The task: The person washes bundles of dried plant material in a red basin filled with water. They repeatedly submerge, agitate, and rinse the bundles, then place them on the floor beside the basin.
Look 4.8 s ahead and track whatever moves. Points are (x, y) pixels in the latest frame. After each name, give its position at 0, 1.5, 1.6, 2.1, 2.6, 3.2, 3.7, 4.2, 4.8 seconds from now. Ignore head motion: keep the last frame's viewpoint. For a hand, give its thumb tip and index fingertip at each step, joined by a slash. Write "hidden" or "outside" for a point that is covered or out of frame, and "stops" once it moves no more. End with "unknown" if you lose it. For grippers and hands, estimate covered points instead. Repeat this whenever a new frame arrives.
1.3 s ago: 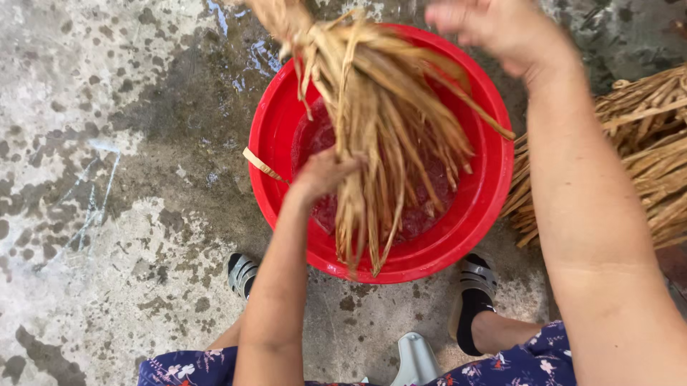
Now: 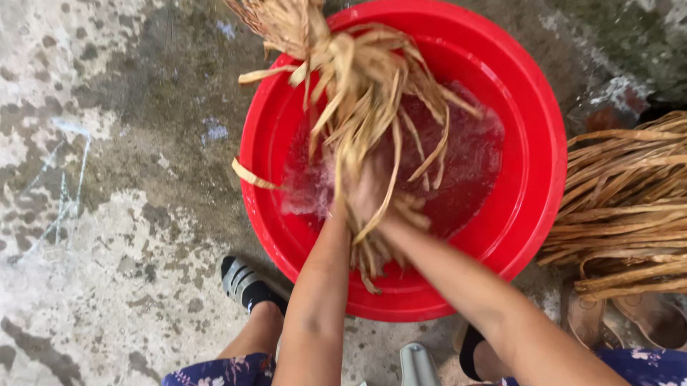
tied bundle of dried stalks: (354, 107) (377, 115) (368, 112) (395, 122) (393, 135) (391, 155) (378, 154) (413, 145) (411, 140)
left hand: (364, 149)/(365, 144) (358, 140)/(341, 128) (356, 149)/(357, 146) (387, 170)/(379, 168) (265, 172)/(263, 168) (384, 142)/(364, 145) (364, 156)/(362, 157) (352, 149)/(348, 132) (383, 208)/(369, 181)
right hand: (338, 167)/(345, 156) (408, 126)/(418, 110) (377, 152)/(387, 133) (416, 149)/(427, 137) (395, 95)/(426, 41) (375, 171)/(391, 169) (349, 142)/(358, 96) (397, 104)/(410, 91) (383, 137)/(393, 142)

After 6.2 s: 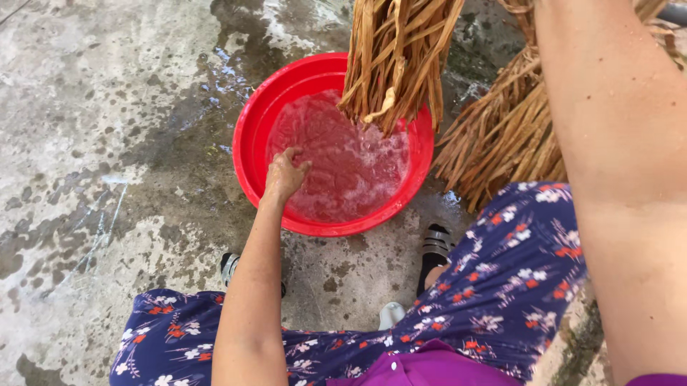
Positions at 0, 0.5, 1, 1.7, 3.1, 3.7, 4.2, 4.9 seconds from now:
red plastic basin: (333, 145) (333, 145) (333, 145) (333, 139) (264, 46) (207, 65) (171, 77) (246, 48)
left hand: (308, 164)/(298, 150) (335, 188)/(330, 175) (335, 204)/(331, 192) (356, 230)/(359, 218) (218, 4)/(208, 10) (106, 24)/(111, 32) (82, 93)/(83, 94) (218, 77)/(196, 65)

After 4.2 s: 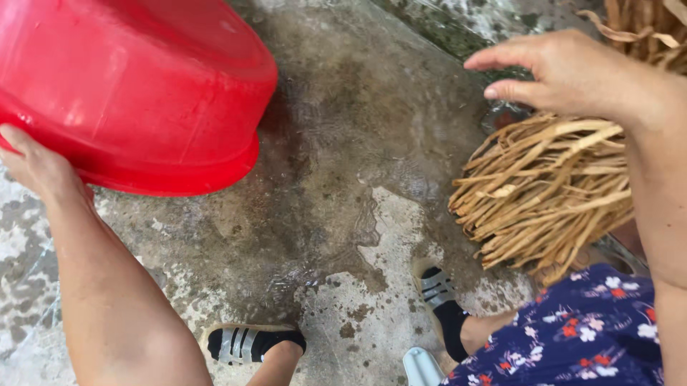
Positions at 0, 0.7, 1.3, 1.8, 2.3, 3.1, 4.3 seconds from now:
red plastic basin: (134, 91) (233, 62) (389, 111) (375, 126) (367, 129) (375, 133) (371, 135)
brown woven sandal: (572, 314) (572, 314) (572, 314) (582, 301) (570, 307) (625, 380) (625, 380)
brown woven sandal: (626, 284) (626, 284) (626, 284) (626, 284) (621, 300) (648, 344) (648, 344)
left hand: (6, 131)/(8, 125) (207, 115)/(173, 97) (389, 210)/(406, 190) (383, 241)/(385, 228) (374, 246)/(375, 230) (390, 260)/(388, 218) (350, 268)/(319, 185)
right hand: (492, 98)/(474, 66) outside/(683, 171) (594, 301)/(596, 292) (573, 308)/(579, 304) (577, 327)/(579, 306) (579, 269)/(582, 243) (399, 196)/(429, 90)

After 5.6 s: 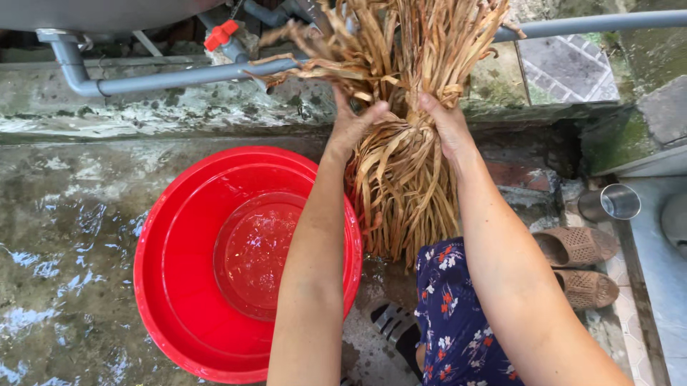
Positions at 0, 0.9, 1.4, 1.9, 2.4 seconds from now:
tied bundle of dried stalks: (413, 123) (407, 112) (403, 105) (391, 92) (385, 94)
tied bundle of dried stalks: (392, 161) (409, 158) (419, 156) (398, 142) (406, 128)
right hand: (425, 97)/(436, 81) (575, 88)/(566, 55) (451, 94)/(471, 68) (418, 94)/(461, 77) (458, 230)/(507, 209)

